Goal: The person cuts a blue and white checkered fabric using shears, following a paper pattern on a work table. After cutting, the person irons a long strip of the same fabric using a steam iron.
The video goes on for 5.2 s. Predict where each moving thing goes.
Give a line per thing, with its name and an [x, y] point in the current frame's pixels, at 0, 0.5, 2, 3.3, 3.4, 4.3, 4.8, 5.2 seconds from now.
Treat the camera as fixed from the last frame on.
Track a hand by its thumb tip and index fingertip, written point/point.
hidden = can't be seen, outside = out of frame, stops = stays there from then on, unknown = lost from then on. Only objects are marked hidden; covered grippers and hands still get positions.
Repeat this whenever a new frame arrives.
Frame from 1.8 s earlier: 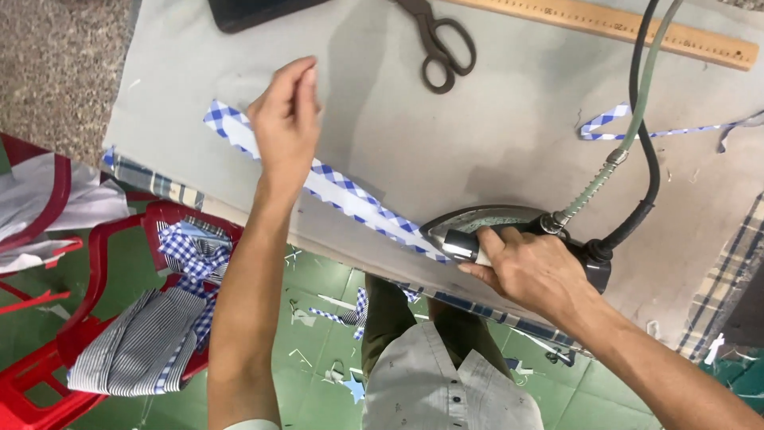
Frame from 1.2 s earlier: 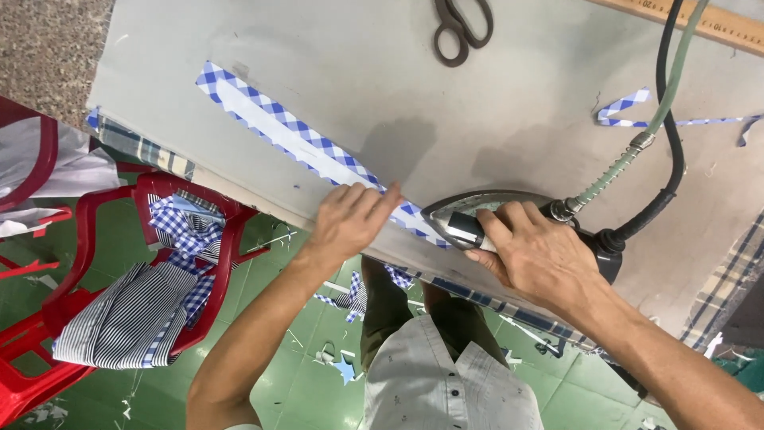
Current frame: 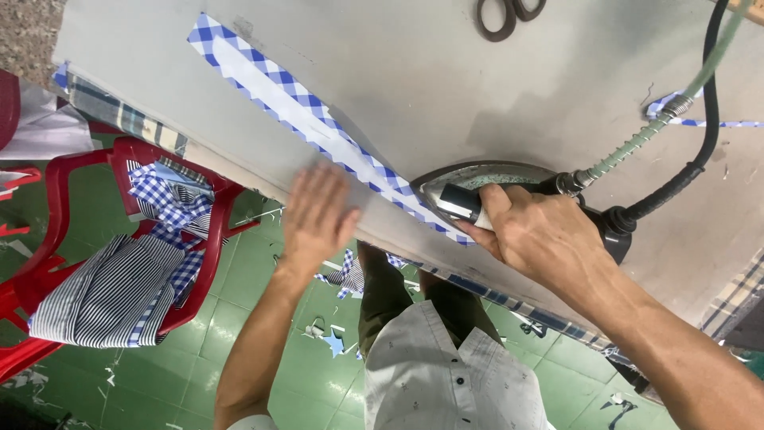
steam iron: [521, 209] [517, 209] [514, 207] [460, 174] [455, 168] [430, 157] [432, 156] [425, 159]
long blue checkered fabric strip: [328, 137] [328, 137] [329, 142] [322, 140] [320, 138] [309, 132] stops
left hand: [362, 216]/[351, 181] [285, 162]/[260, 134] [380, 183]/[382, 149] [357, 180]/[353, 149] [355, 185]/[350, 156] outside outside [277, 146]/[267, 124]
right hand: [470, 229]/[492, 199] [469, 229]/[492, 196] [462, 232]/[489, 192] [414, 191]/[440, 163] [407, 183]/[439, 154] [371, 175]/[415, 162] [371, 178]/[410, 152] [482, 222]/[437, 181]

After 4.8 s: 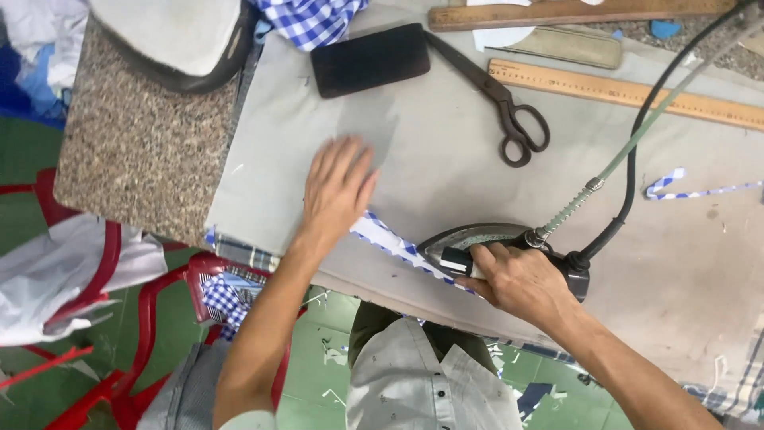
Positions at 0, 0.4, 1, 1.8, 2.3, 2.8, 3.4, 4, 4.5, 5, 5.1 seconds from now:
steam iron: [504, 259] [497, 260] [498, 260] [474, 249] [452, 238] [448, 237] [444, 233] [427, 228] [428, 229] [426, 225] [423, 219]
long blue checkered fabric strip: [400, 248] [400, 248] [411, 260] [401, 256] [397, 258] [397, 258] [406, 255] [399, 259] [395, 256] [389, 248] [384, 244]
left hand: [375, 169]/[371, 148] [378, 265]/[372, 251] [415, 274]/[407, 249] [382, 237]/[385, 218] [409, 329]/[404, 327] unknown
right hand: [460, 281]/[485, 257] [552, 301]/[515, 279] [465, 278]/[472, 243] [454, 260]/[463, 243] [430, 243]/[445, 232] [434, 246]/[444, 225] [415, 240]/[433, 218] [406, 238]/[421, 222] [404, 239]/[417, 220] [396, 237]/[411, 212] [395, 230]/[411, 208]

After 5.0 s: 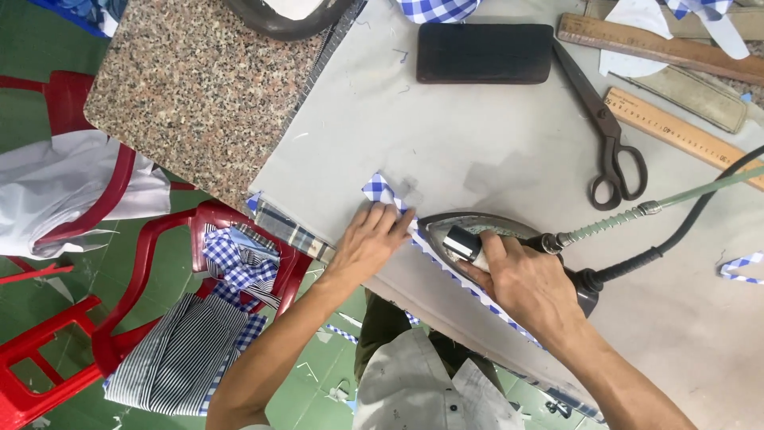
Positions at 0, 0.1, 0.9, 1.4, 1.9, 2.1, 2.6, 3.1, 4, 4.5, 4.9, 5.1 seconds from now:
steam iron: [506, 258] [503, 250] [485, 235] [481, 233] [476, 227] [467, 217] [455, 207] [439, 197] stops
black rectangular block: [483, 54] [483, 54] [483, 54] [483, 54] [483, 54] [483, 54] [483, 54] [483, 54] [481, 54] [481, 67] [407, 111] [361, 121]
left hand: [409, 232]/[411, 213] [410, 238]/[409, 215] [401, 230]/[398, 207] [374, 206]/[379, 201] [389, 219]/[386, 193] [391, 229]/[385, 194] [385, 230]/[378, 192] [429, 238]/[384, 207] [452, 88]/[460, 56] [465, 97]/[486, 44] [383, 135]/[407, 89] [340, 154]/[358, 107]
right hand: [470, 262]/[489, 238] [470, 254]/[490, 234] [461, 236]/[477, 224] [457, 236]/[469, 224] [449, 225]/[466, 213] [429, 214]/[456, 203] [418, 207]/[447, 189] [400, 211]/[425, 191] [394, 206]/[416, 189] [393, 206]/[416, 184] [393, 210]/[419, 187] [393, 205]/[414, 181]

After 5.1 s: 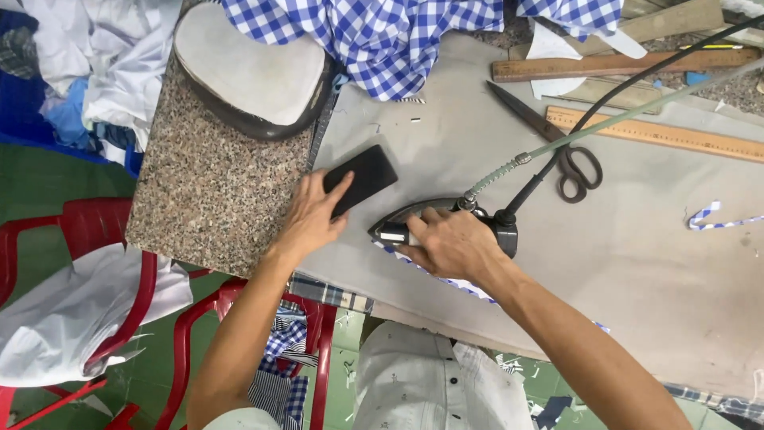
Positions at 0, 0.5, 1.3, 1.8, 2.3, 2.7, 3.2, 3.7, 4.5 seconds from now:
steam iron: [442, 231] [437, 228] [574, 284] [548, 283] [637, 318] [708, 371] [668, 312] [629, 277] [629, 277]
long blue checkered fabric strip: [477, 291] [477, 291] [477, 291] [477, 291] [477, 291] [477, 291] [485, 289] [486, 289] [272, 365]
black rectangular block: [355, 182] [327, 199] [432, 248] [406, 241] [485, 265] [626, 261] [688, 233] stops
left hand: [346, 215]/[352, 176] [329, 231]/[317, 196] [433, 276]/[455, 243] [418, 269]/[426, 229] [493, 296]/[513, 259] [629, 289]/[656, 265] [518, 290]/[487, 269] [508, 302]/[477, 281] [259, 403]/[260, 410]
right hand: [404, 249]/[415, 225] [397, 248]/[418, 230] [554, 307]/[569, 283] [530, 313]/[544, 291] [629, 349]/[644, 324] [732, 393]/[744, 372] [699, 330]/[713, 306] [689, 357]/[702, 320] [437, 366]/[434, 337]

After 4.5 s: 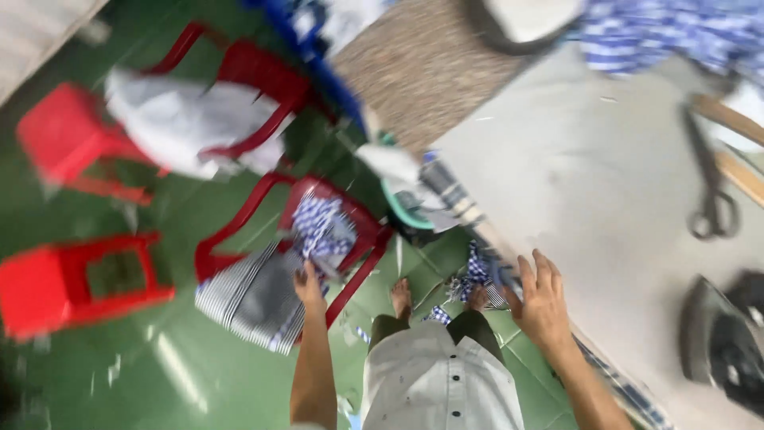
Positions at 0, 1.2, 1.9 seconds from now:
short blue checkered fabric piece: hidden outside [567, 147]
white pattern strip: outside outside [749, 63]
left hand: [306, 256]/[294, 268] [611, 151]/[610, 152] [557, 153]/[549, 168]
right hand: [504, 288]/[523, 257] [740, 76]/[726, 77] [752, 103]/[748, 98]

